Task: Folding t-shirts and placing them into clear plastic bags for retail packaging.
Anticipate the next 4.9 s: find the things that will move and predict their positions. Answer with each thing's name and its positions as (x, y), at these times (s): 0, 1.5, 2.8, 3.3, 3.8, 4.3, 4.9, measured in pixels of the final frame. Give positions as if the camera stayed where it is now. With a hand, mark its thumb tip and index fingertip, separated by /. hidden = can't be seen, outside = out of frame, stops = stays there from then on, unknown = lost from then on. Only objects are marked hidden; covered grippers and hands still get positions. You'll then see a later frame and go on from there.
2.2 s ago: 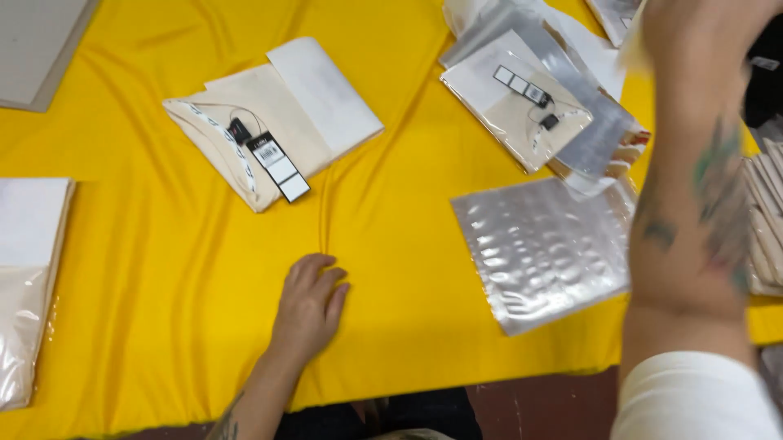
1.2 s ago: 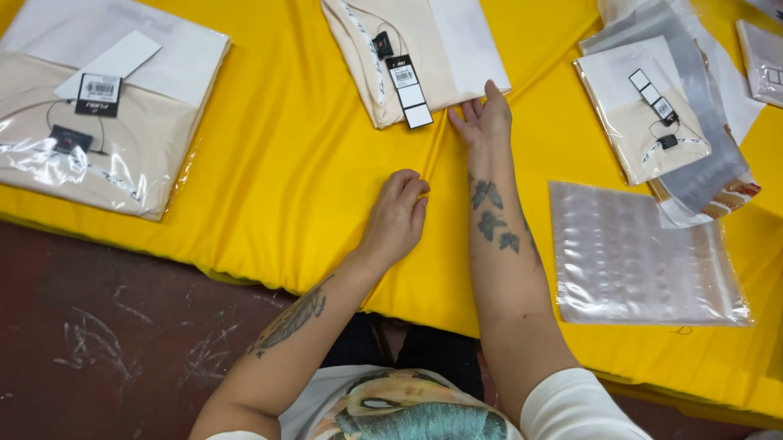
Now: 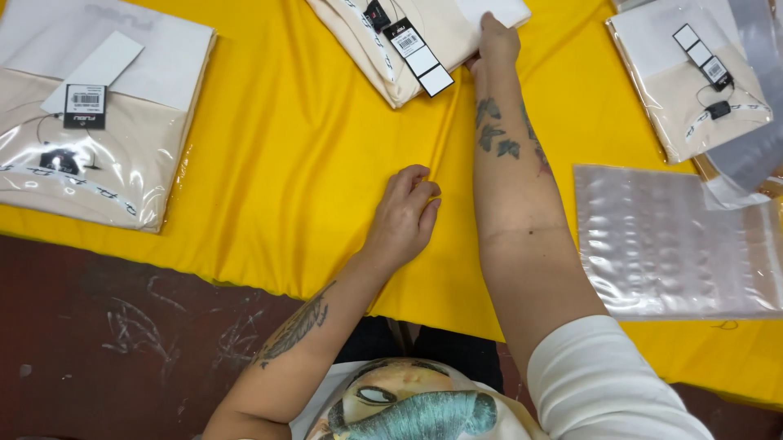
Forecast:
folded cream t-shirt with tags and white paper: (422, 31) (508, 224) (484, 183) (466, 170) (470, 186) (477, 171) (504, 221)
left hand: (435, 200)/(435, 195) (415, 282)/(427, 268) (381, 236)/(389, 228) (373, 230)/(377, 219) (353, 216)/(367, 204) (372, 227)/(378, 218) (429, 293)/(423, 272)
right hand: (488, 13)/(490, 21) (547, 237)/(540, 227) (502, 213)/(503, 206) (484, 189)/(503, 166) (491, 206)/(506, 176) (531, 210)/(534, 197) (589, 280)/(579, 265)

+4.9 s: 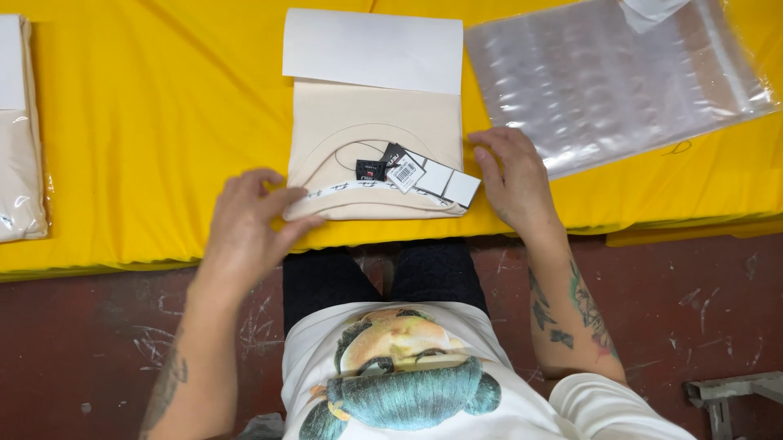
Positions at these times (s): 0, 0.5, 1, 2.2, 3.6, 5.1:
clear plastic bag: hidden hidden (619, 87) (601, 90) (418, 98) hidden
left hand: (316, 213)/(303, 195) (364, 81)/(371, 83) (359, 106)/(368, 112) (361, 97)/(369, 107) (332, 113)/(344, 122) unknown
right hand: (481, 146)/(472, 136) (371, 219)/(379, 166) (513, 123)/(536, 105) (557, 96)/(553, 99) (627, 131)/(540, 111) (482, 142)/(487, 116)

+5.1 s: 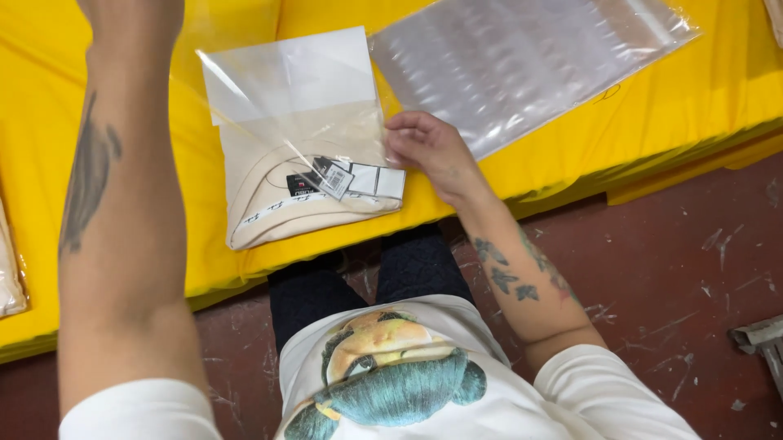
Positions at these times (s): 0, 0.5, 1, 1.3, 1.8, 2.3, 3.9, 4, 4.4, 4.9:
clear plastic bag: hidden (189, 79) (203, 60) (210, 68) (218, 70) (220, 73) hidden hidden (201, 19) (316, 3)
right hand: (390, 139)/(392, 113) (295, 80)/(280, 49) (276, 73)/outside (281, 59)/(288, 71) (273, 64)/(279, 83) (267, 91)/(277, 90) outside (343, 12)/(352, 16) (322, 19)/(296, 55) outside

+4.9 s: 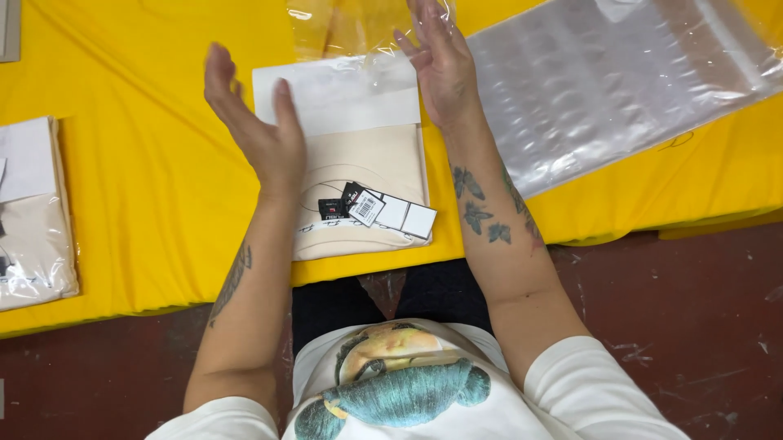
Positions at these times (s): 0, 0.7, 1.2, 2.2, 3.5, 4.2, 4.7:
folded cream t-shirt with tags and white paper: (346, 155) (348, 156) (333, 153) (329, 168) (326, 167) (322, 175) (323, 173)
clear plastic bag: (367, 31) (252, 47) (244, 26) (287, 36) (280, 39) (280, 55) (294, 63)
left hand: (294, 90)/(239, 58) (314, 57)/(318, 51) (332, 14)/(343, 23) (348, 79)/(352, 41) (316, 72)/(329, 49) (275, 101)/(303, 68) (277, 105)/(292, 78)
right hand: (434, 9)/outside (394, 65)/(414, 57) (361, 74)/(357, 29) (354, 77)/(389, 25) (368, 54)/(367, 48) (368, 59)/(360, 87) (351, 86)/(354, 85)

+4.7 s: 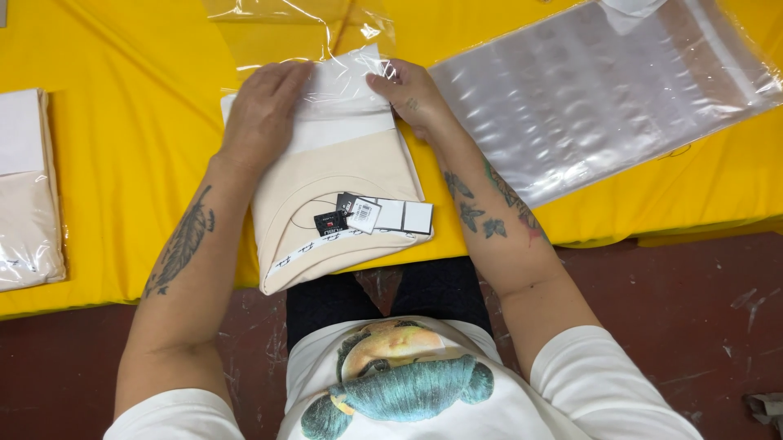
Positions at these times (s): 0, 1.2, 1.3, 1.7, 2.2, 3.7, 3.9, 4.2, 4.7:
clear plastic bag: (308, 51) (282, 74) (288, 82) (295, 86) (280, 53) (238, 32) (227, 32) (202, 33) (235, 34)
left hand: (288, 93)/(306, 66) (213, 148)/(222, 155) (228, 166)/(236, 174) (234, 191)/(243, 189) (342, 155)/(324, 79) (229, 6)/(245, 7) unknown
right hand: (365, 79)/(366, 77) (348, 97)/(347, 73) (355, 92)/(352, 73) (390, 123)/(404, 77) (347, 69)/(344, 74) (368, 42)/(372, 17) (360, 42)/(402, 22) (351, 69)/(353, 46) (343, 65)/(350, 5)

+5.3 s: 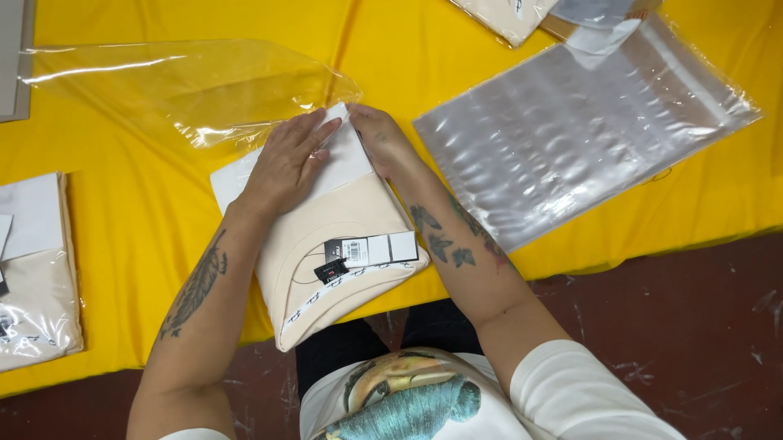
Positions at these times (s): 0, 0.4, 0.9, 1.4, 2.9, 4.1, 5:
folded cream t-shirt with tags and white paper: (328, 222) (329, 224) (319, 230) (326, 227) (308, 231) (305, 233) (310, 229)
clear plastic bag: (202, 88) (259, 176) (281, 194) (281, 185) (253, 171) (244, 167) (253, 170)
left hand: (329, 152)/(337, 120) (287, 161)/(294, 130) (284, 222)/(284, 178) (265, 178)/(264, 165) (193, 200)/(175, 173) (177, 212)/(162, 185) (210, 231)/(207, 214)
right hand: (347, 111)/(343, 104) (351, 124)/(347, 126) (349, 133)/(351, 142) (335, 147)/(341, 136) (320, 182)/(312, 147) (323, 180)/(310, 146) (325, 177)/(319, 141)

